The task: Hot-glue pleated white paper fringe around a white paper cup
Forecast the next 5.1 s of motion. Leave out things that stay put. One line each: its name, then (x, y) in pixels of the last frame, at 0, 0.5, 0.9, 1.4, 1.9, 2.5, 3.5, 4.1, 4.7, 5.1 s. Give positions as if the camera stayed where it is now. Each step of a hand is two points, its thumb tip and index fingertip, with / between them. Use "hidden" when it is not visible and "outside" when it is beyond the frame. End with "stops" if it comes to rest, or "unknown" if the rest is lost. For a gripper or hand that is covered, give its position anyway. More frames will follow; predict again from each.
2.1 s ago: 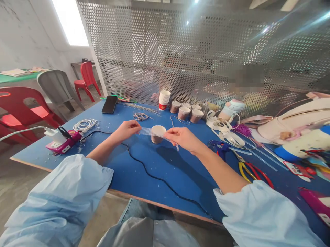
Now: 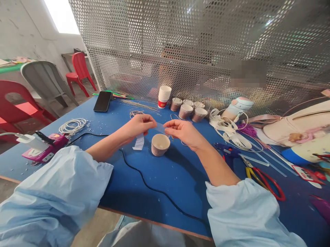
pleated white paper strip: (141, 139) (146, 147) (143, 146) (143, 146) (140, 147) (146, 144) (154, 137) stops
blue hot glue gun: (228, 154) (228, 154) (228, 154) (228, 154) (228, 154) (231, 152) (183, 152) (184, 154) (183, 156) (181, 156)
left hand: (156, 125)/(155, 128) (164, 134)/(167, 132) (161, 132)/(160, 134) (157, 131)/(155, 133) (147, 127)/(149, 124) (151, 152)/(156, 137) (164, 158)/(161, 142) (164, 158)/(161, 143) (165, 160)/(164, 144) (164, 161)/(164, 144)
right hand: (164, 131)/(163, 128) (162, 132)/(161, 132) (163, 132)/(163, 130) (172, 126)/(170, 129) (228, 173)/(231, 178) (220, 153)/(219, 155) (177, 158)/(180, 161) (178, 158)/(180, 161) (178, 160)/(180, 163) (178, 161)/(179, 164)

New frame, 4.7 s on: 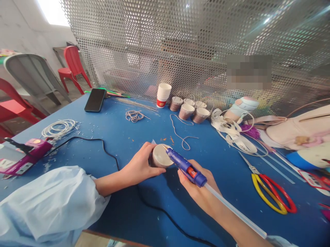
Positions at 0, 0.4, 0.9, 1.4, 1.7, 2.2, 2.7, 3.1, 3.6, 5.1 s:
blue hot glue gun: (186, 168) (184, 169) (182, 169) (182, 171) (181, 171) (180, 174) (182, 172) (182, 172) (179, 172) (179, 172)
left hand: (164, 169)/(163, 150) (164, 170)/(163, 151) (164, 172)/(164, 151) (164, 171)/(162, 154) (165, 171)/(163, 154) (165, 171)/(162, 155) (165, 171)/(162, 154) (165, 171)/(162, 154) (165, 171)/(163, 154) (164, 173)/(163, 157)
right hand: (180, 171)/(183, 174) (179, 172)/(181, 175) (180, 172)/(181, 174) (181, 173)/(180, 175) (182, 174)/(180, 174) (183, 178)/(182, 180) (183, 175)/(184, 178) (184, 175)/(183, 178) (182, 177)/(180, 176) (181, 177)/(179, 177)

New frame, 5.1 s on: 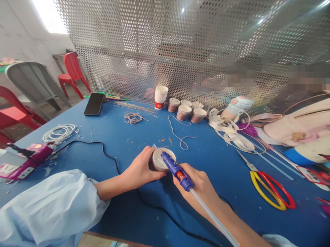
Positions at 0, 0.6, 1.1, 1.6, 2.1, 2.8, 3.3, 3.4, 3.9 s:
pleated white paper strip: (154, 146) (154, 147) (154, 146) (153, 146) (143, 170) (140, 170) (141, 166) (142, 167) (149, 175)
short paper cup with brown wrapping: (163, 161) (163, 161) (163, 162) (163, 162) (160, 162) (160, 162) (168, 168) stops
blue hot glue gun: (177, 172) (176, 172) (177, 172) (200, 152) (206, 143) (205, 147) stops
left hand: (163, 173)/(161, 157) (164, 172)/(161, 157) (165, 173)/(162, 157) (162, 174)/(160, 150) (153, 152)/(153, 145) (150, 150)/(150, 143) (145, 142)/(143, 134) (146, 145)/(146, 134) (157, 161)/(166, 145)
right hand: (180, 176)/(177, 177) (178, 177)/(177, 177) (180, 175)/(180, 179) (192, 154)/(192, 159) (198, 145)/(197, 147) (201, 176)/(199, 172) (177, 179)/(171, 179) (180, 181)/(173, 176) (169, 157)/(164, 150)

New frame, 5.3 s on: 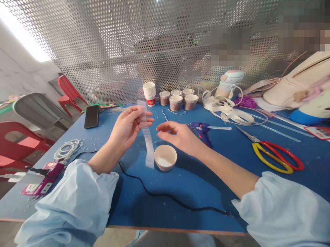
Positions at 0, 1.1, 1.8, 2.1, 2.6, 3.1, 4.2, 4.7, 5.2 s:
pleated white paper strip: (147, 137) (143, 133) (133, 142) (133, 137) (152, 156) (150, 156) (151, 150) (152, 150) (146, 150)
left hand: (144, 111)/(143, 110) (119, 126)/(115, 124) (133, 146)/(135, 144) (133, 144)/(135, 146) (156, 140)/(158, 143) (155, 143)/(157, 138) (159, 145)/(158, 148) (159, 148)/(157, 151) (154, 139)/(150, 144)
right hand: (157, 135)/(157, 131) (167, 134)/(166, 129) (163, 138)/(163, 137) (165, 137)/(164, 136) (161, 142)/(156, 140) (163, 138)/(161, 140) (163, 142)/(163, 144) (163, 144)/(164, 147) (167, 135)/(165, 137)

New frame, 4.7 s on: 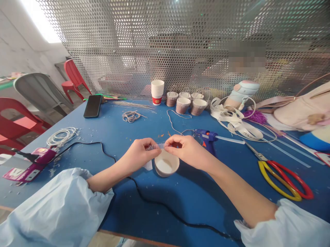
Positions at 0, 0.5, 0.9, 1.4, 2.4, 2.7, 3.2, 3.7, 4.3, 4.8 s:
left hand: (160, 151)/(157, 154) (157, 141)/(152, 145) (158, 143)/(152, 148) (163, 148)/(156, 152) (162, 149)/(156, 153) (161, 150)/(157, 153) stops
right hand: (166, 148)/(165, 150) (172, 138)/(168, 141) (171, 152)/(171, 154) (167, 144)/(162, 147) (167, 145)/(166, 147) (167, 146)/(168, 150) (170, 146)/(168, 150) (170, 146)/(169, 151) (167, 150)/(166, 149) (167, 148)/(166, 154)

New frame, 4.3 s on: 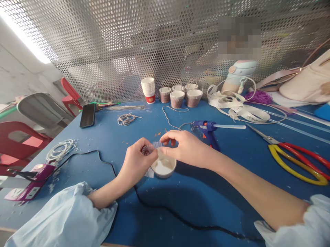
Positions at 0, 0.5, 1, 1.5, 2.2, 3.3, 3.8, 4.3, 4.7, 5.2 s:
pleated white paper strip: (151, 154) (150, 155) (150, 155) (149, 155) (147, 155) (143, 157) (146, 177) (139, 165) stops
blue hot glue gun: (206, 130) (206, 130) (206, 130) (206, 130) (206, 130) (205, 129) (212, 155) (188, 171) (185, 169) (183, 173)
left hand: (155, 151)/(151, 154) (156, 151)/(152, 153) (156, 151)/(152, 153) (157, 154)/(154, 150) (153, 154)/(151, 155) (153, 144)/(151, 147) (145, 174)/(154, 176) (157, 182)/(165, 181) stops
right hand: (161, 148)/(161, 147) (163, 147)/(163, 153) (162, 149)/(162, 152) (163, 147)/(162, 153) (171, 147)/(168, 145) (201, 134)/(205, 137) (204, 159)/(205, 158) (184, 174)/(186, 178) (184, 174)/(183, 176) (186, 179)/(182, 181)

